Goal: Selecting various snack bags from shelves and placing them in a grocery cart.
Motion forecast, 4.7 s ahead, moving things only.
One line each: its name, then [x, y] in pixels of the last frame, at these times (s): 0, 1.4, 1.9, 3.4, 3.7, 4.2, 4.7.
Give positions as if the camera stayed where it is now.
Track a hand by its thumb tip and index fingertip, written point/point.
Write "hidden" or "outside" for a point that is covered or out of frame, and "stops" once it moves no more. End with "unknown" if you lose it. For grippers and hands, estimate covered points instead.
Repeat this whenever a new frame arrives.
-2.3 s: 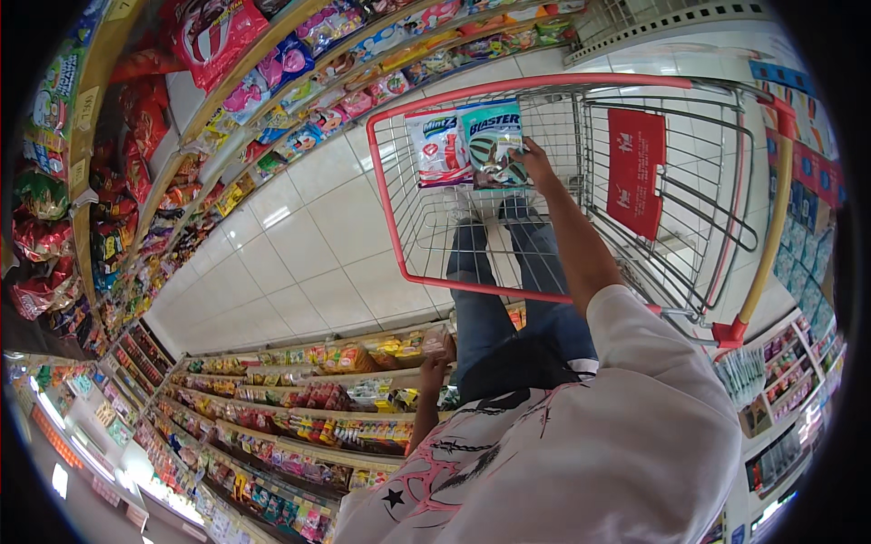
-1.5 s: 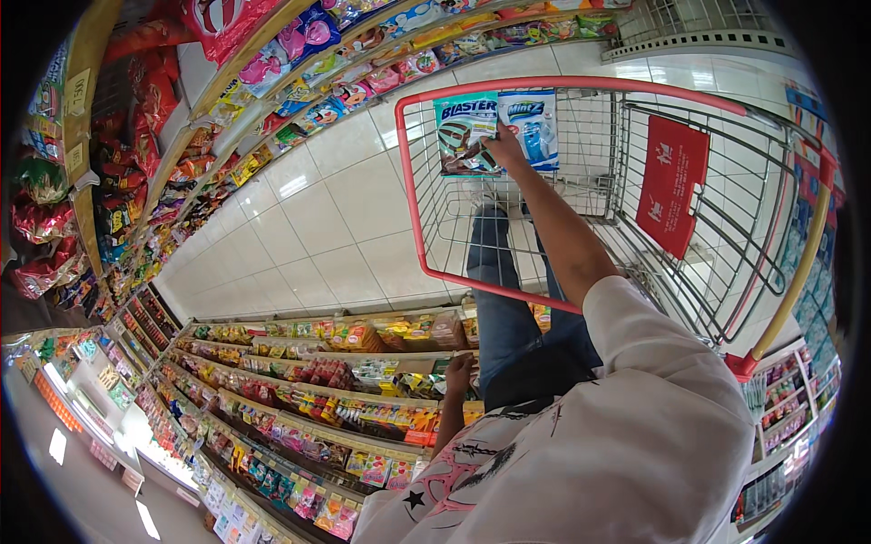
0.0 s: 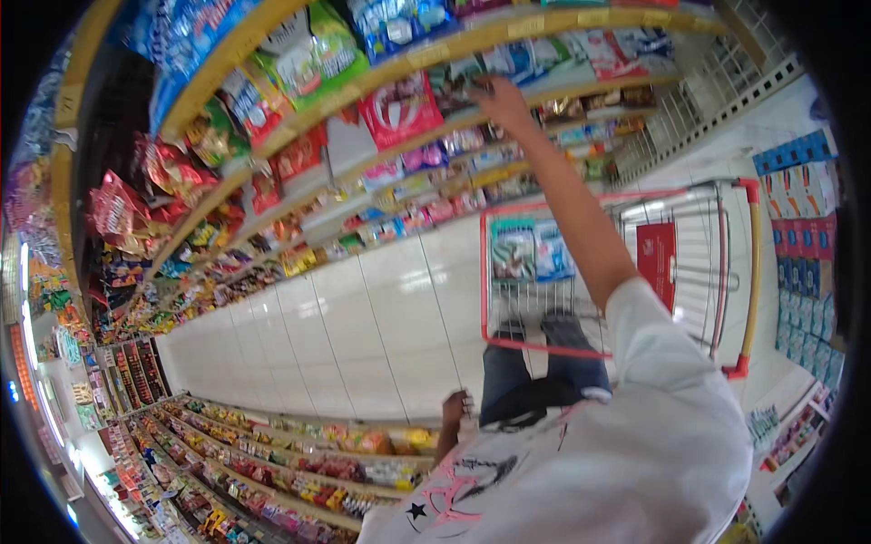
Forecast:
pink Blaster candy bag: [400, 109] [399, 106] [441, 273] [607, 412] [603, 378] [600, 294] [552, 251]
left hand: [463, 391]/[467, 389] [441, 406]/[444, 403] [406, 288]/[421, 271] [541, 389]/[546, 378] [541, 359]/[544, 349] [484, 330]/[478, 328] [474, 302]/[481, 312]
right hand: [472, 90]/[482, 79] [431, 104]/[438, 92] [486, 288]/[501, 240] [657, 349]/[647, 328] [641, 338]/[636, 311] [613, 279]/[615, 272] [566, 256]/[568, 251]

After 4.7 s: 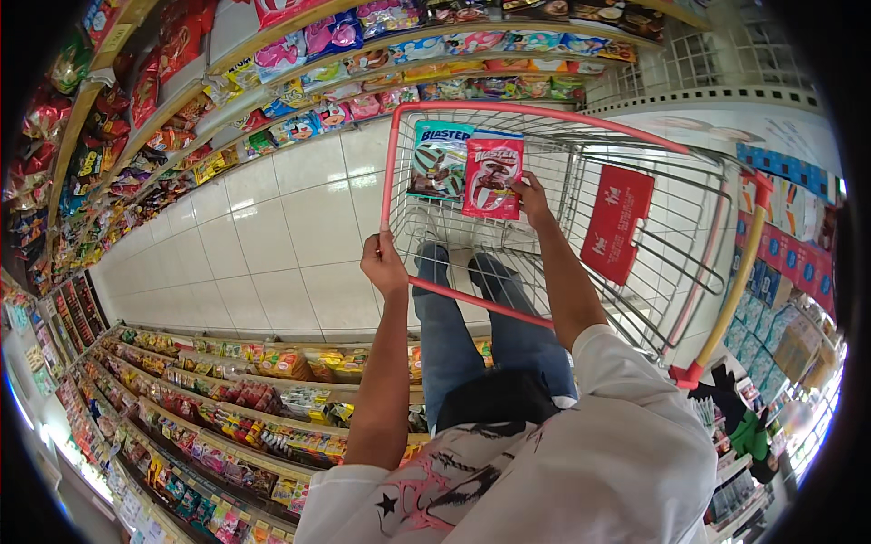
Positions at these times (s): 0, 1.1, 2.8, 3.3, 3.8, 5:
pink Blaster candy bag: [493, 175] [457, 166] stops
red-rimmed wire shopping cart: [558, 218] [567, 203] [527, 145] [531, 164] stops
left hand: [382, 229]/[393, 240] [385, 223]/[390, 236] [349, 200]/[357, 211] [414, 314]/[406, 310] [414, 325]/[415, 323] [530, 352]/[543, 294]
right hand: [510, 183]/[513, 177] [728, 286]/[734, 286] [765, 125]/[774, 121] unknown

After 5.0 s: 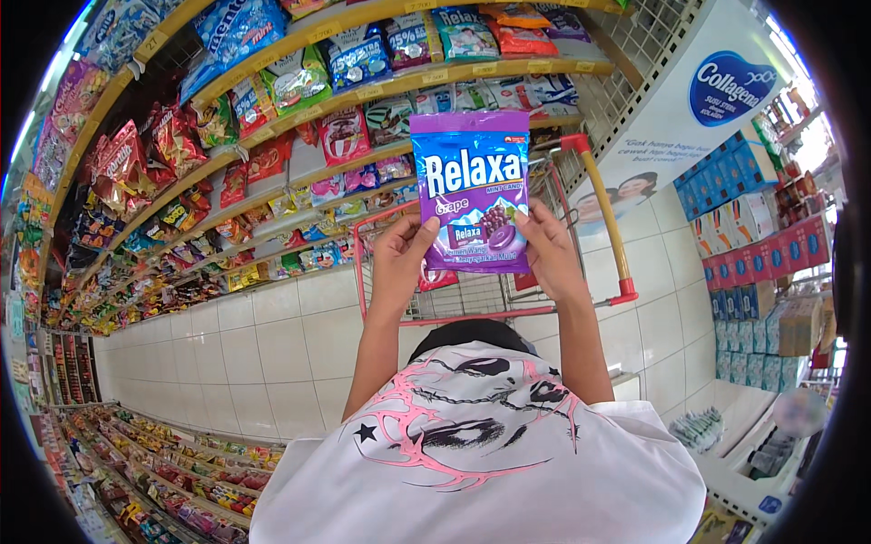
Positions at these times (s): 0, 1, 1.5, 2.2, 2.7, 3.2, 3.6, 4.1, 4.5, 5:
purple Relaxa grape candy bag: [472, 192] [416, 245] [403, 246] [389, 241] [458, 248] [487, 258] [474, 252] [469, 255] stops
red-rimmed wire shopping cart: [490, 252] [490, 252] [490, 252] [490, 252] [490, 252] [500, 271] [492, 274] [483, 270] [481, 263] [474, 258]
left hand: [434, 221]/[440, 219] [385, 267]/[392, 260] [375, 268]/[381, 263] [372, 264]/[373, 265] [372, 276]/[372, 273] [374, 319]/[370, 311] [363, 327]/[362, 318] [362, 331]/[361, 323] [362, 328]/[361, 320] [366, 321]/[366, 322]
right hand: [520, 215]/[513, 198] [471, 274]/[469, 260] [460, 270]/[458, 261] [445, 276]/[449, 258] [496, 269]/[496, 260] [506, 275]/[506, 270] [488, 267]/[491, 261] [483, 268]/[489, 265] [488, 273]/[497, 266] [475, 253]/[479, 255]

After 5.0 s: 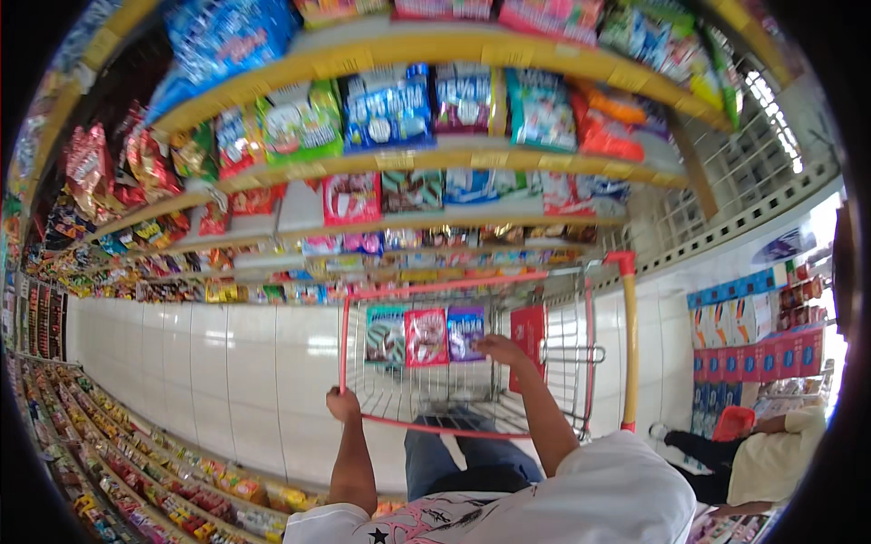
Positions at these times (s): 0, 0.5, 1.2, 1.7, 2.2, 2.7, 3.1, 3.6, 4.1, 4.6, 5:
orange Relaxa candy bag: [610, 106] [610, 106] [609, 111] [614, 126] [468, 320] [411, 385] [396, 393] [402, 384] [415, 384] [421, 383] [473, 361]
left hand: [345, 389]/[345, 388] [353, 387]/[349, 387] [356, 431]/[357, 431] [350, 418]/[354, 426] [414, 389]/[419, 360] [382, 436]/[382, 395] [362, 438]/[361, 402] [355, 432]/[357, 398] [360, 424]/[371, 409] [380, 408]/[388, 405] [385, 403]/[388, 401]
right hand: [478, 345]/[481, 345] [576, 212]/[567, 213] [617, 88]/[626, 82] [636, 136]/[636, 135] [502, 363]/[511, 324] [457, 419]/[466, 385] [436, 432]/[452, 396] [444, 427]/[459, 391] [453, 426]/[467, 393] [438, 421]/[456, 390] [485, 378]/[494, 361]

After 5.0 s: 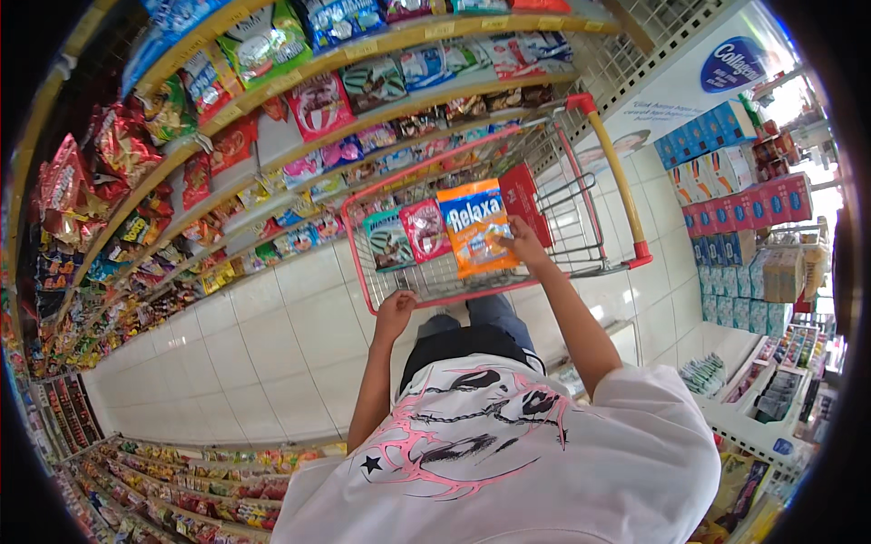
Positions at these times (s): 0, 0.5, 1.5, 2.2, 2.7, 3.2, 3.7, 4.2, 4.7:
orange Relaxa candy bag: [478, 227] [474, 232] [461, 225] [459, 218] stops
red Relaxa cherry candy bag: outside outside outside outside outside outside outside outside [598, 35]
left hand: [410, 295]/[412, 292] [400, 313]/[403, 304] [403, 314]/[405, 308] [405, 314]/[406, 307] [400, 304]/[404, 301] [400, 343]/[394, 333] [409, 374]/[404, 376] [392, 354]/[393, 354] [383, 343]/[388, 346]
right hand: [494, 238]/[497, 221] [484, 236]/[488, 226] [473, 229]/[481, 220] [477, 226]/[478, 227] [550, 33]/[553, 50] outside outside outside [622, 53]/[609, 47]

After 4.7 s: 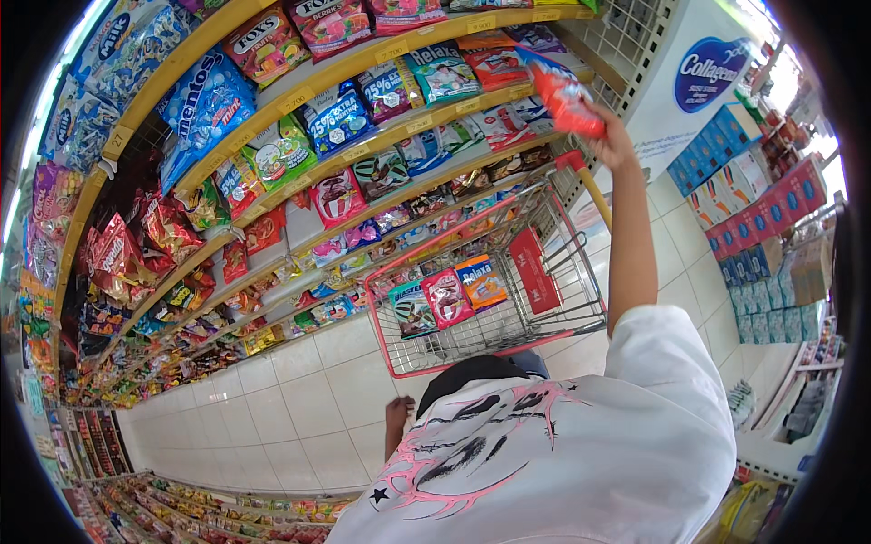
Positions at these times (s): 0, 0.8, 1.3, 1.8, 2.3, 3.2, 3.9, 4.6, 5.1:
red Relaxa cherry candy bag: [562, 95] [414, 300] [394, 325] [406, 322] [404, 325] [494, 298] [489, 280] [474, 279] [474, 279]
red-rimmed wire shopping cart: [493, 292] [493, 292] [493, 292] [493, 292] [493, 292] [494, 296] [508, 301] [502, 297] [503, 290]
left hand: [408, 402]/[413, 405] [401, 333]/[403, 315] [389, 358]/[388, 339] [390, 349]/[395, 335] [387, 347]/[396, 336] [397, 366]/[392, 360] stops
right hand: [592, 105]/[581, 101] [468, 314]/[465, 291] [455, 330]/[449, 306] [469, 324]/[462, 306] [469, 324]/[464, 306] [516, 297]/[515, 290] [501, 286]/[505, 282] [496, 289]/[500, 292] [478, 190]/[476, 200]

